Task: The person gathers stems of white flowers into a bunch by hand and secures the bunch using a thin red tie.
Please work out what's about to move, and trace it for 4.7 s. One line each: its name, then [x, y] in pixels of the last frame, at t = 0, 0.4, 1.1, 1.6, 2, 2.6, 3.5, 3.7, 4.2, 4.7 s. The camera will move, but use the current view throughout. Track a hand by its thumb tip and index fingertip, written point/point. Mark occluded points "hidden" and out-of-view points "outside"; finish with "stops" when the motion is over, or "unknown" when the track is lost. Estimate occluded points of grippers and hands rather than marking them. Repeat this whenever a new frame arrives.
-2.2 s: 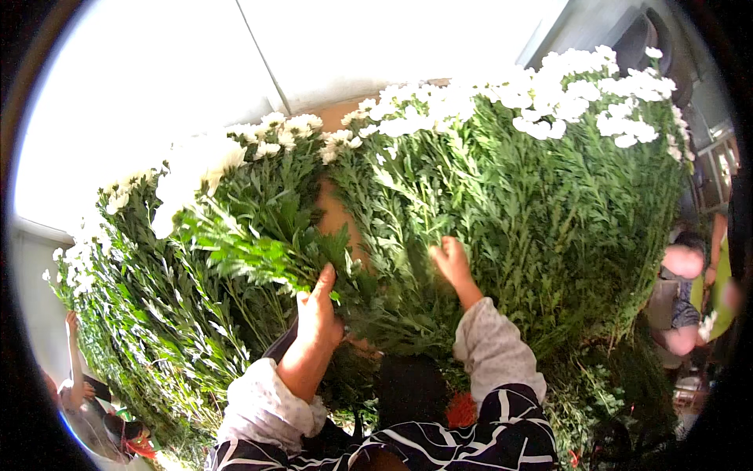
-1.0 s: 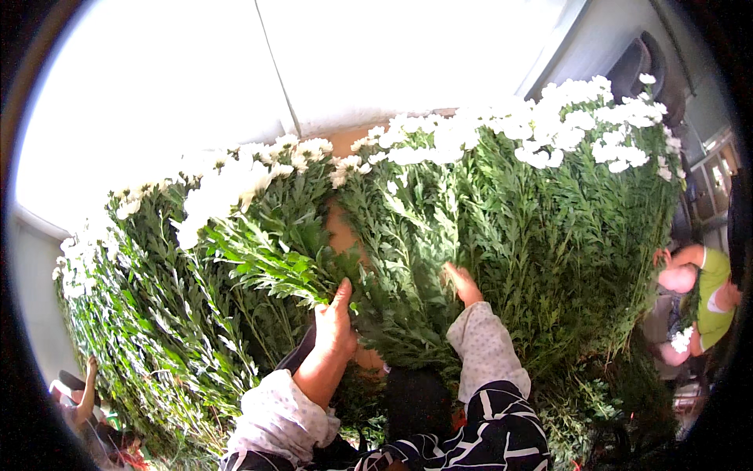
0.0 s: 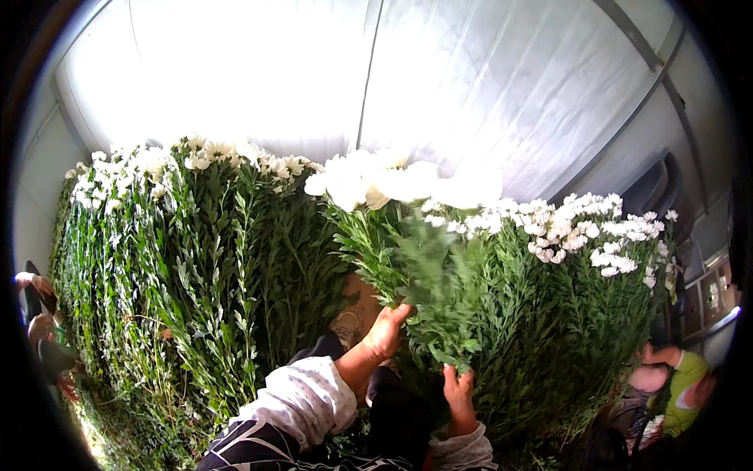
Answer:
bunch of white flowers: [376, 241] [381, 244] [334, 265] [306, 266] [328, 257] [377, 263] [421, 268] [423, 269] [431, 267] [429, 257]
leafy white flower stem: [438, 277] [430, 270] [536, 302] hidden hidden hidden hidden hidden hidden hidden
handful of white flower stems: hidden hidden hidden [407, 278] [508, 256] [542, 309] hidden hidden hidden hidden
leafy white flower stem: hidden hidden hidden hidden hidden hidden [529, 309] [518, 305] [557, 306] [474, 294]
left hand: [409, 301]/[419, 298] [415, 310]/[412, 313] [375, 298]/[368, 292] [342, 303]/[349, 306] [370, 303]/[369, 301] [404, 306]/[406, 306] [444, 321]/[438, 318] [446, 319]/[440, 317] [460, 321]/[443, 326] [447, 323]/[457, 325]
right hand: [446, 364]/[444, 359] [426, 361]/[432, 347] [522, 335]/[535, 328] [407, 317]/[413, 298] [487, 342]/[509, 318] [513, 361]/[538, 351] [509, 347]/[515, 348] [498, 337]/[507, 338] [531, 372]/[537, 361] [461, 370]/[471, 357]

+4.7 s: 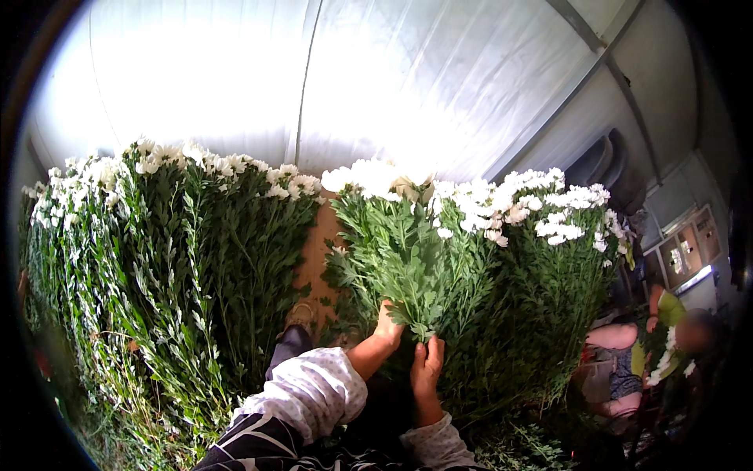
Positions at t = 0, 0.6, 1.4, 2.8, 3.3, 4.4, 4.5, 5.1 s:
bunch of white flowers: [379, 241] [364, 247] [395, 249] [412, 281] [477, 373] [493, 329] [500, 327] [513, 321]
left hand: [403, 304]/[412, 304] [405, 298]/[392, 312] [420, 312]/[414, 296] [424, 347]/[430, 333] [457, 415]/[460, 403] [457, 354]/[456, 334] [460, 343]/[458, 332] [480, 350]/[485, 336]
right hand: [420, 346]/[428, 332] [446, 333]/[450, 325] [486, 338]/[482, 336] [413, 364]/[442, 337] [440, 413]/[464, 385] [466, 384]/[468, 352] [482, 373]/[478, 349] [502, 362]/[475, 349]

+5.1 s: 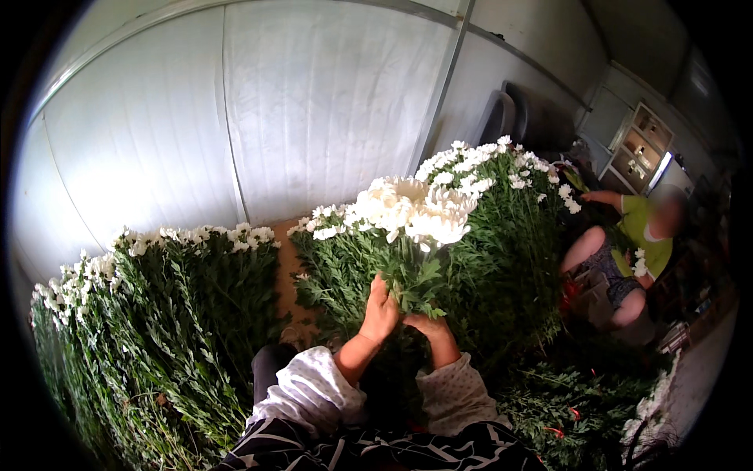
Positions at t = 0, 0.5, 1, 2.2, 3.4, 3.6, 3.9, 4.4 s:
bunch of white flowers: [414, 261] [490, 226] [475, 146] [334, 315] [315, 308] [326, 303] [328, 310] [352, 305]
thin red tie: hidden hidden hidden [408, 408] [385, 445] [402, 432] [398, 422] [402, 416]
left hand: [396, 291]/[399, 281] [392, 282]/[384, 253] [445, 181]/[443, 132] [283, 366]/[275, 355] [294, 367]/[283, 360] [302, 358]/[299, 348] [309, 369]/[287, 336] [304, 373]/[302, 358]
right hand: [423, 296]/[396, 294] [473, 258]/[490, 242] [598, 56]/outside [416, 402]/[408, 409] [368, 416]/[358, 394] [352, 348]/[344, 328] [306, 322]/[304, 319] [331, 317]/[323, 318]

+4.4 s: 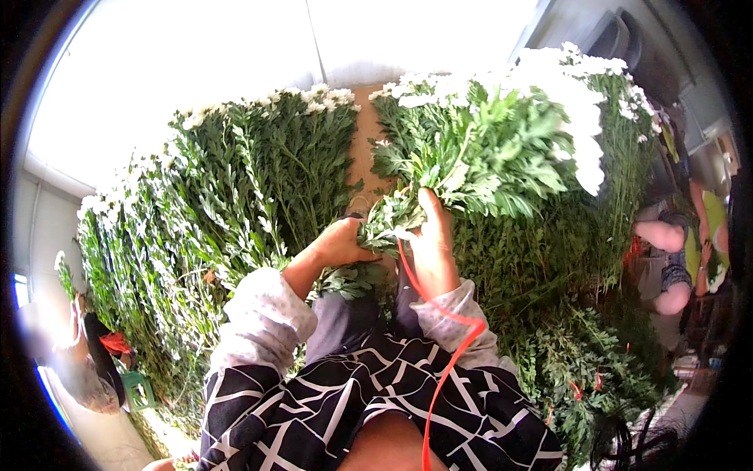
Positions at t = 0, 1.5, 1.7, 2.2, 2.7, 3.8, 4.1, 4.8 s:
bunch of white flowers: [453, 183] [461, 234] [480, 247] [441, 244] stops
thin red tie: [473, 330] [376, 222] [383, 229] [412, 215] [412, 254] [382, 218] [384, 218] [405, 254]
left hand: [374, 254]/[375, 235] [399, 251]/[396, 245] [413, 262]/[416, 250] [399, 247]/[397, 224] [406, 233]/[409, 243] [394, 220]/[399, 235] [393, 220]/[399, 236] [399, 220]/[385, 225]
right hand: [423, 193]/[411, 192] [413, 260]/[417, 250] [389, 233]/[397, 232] [404, 209]/[400, 219] [446, 301]/[456, 300] [399, 262]/[403, 260] [404, 237]/[414, 239] [435, 306]/[446, 308]

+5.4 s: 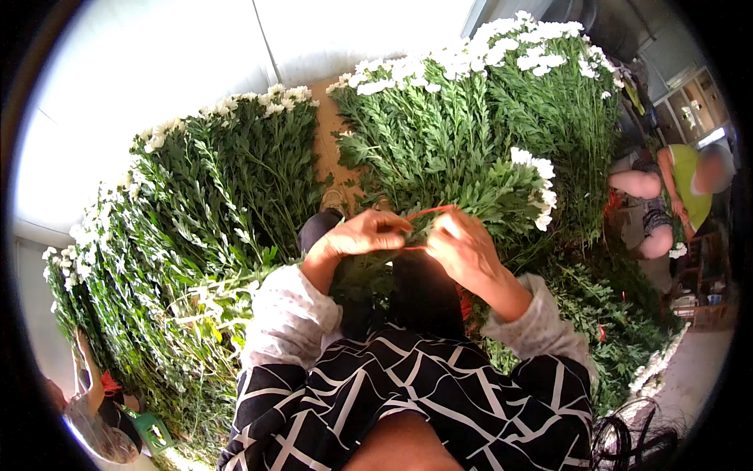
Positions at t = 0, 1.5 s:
thin red tie: [418, 230] [386, 251]
left hand: [404, 238]/[409, 234] [393, 237]/[389, 233]
right hand: [431, 245]/[441, 244] [405, 235]/[405, 228]

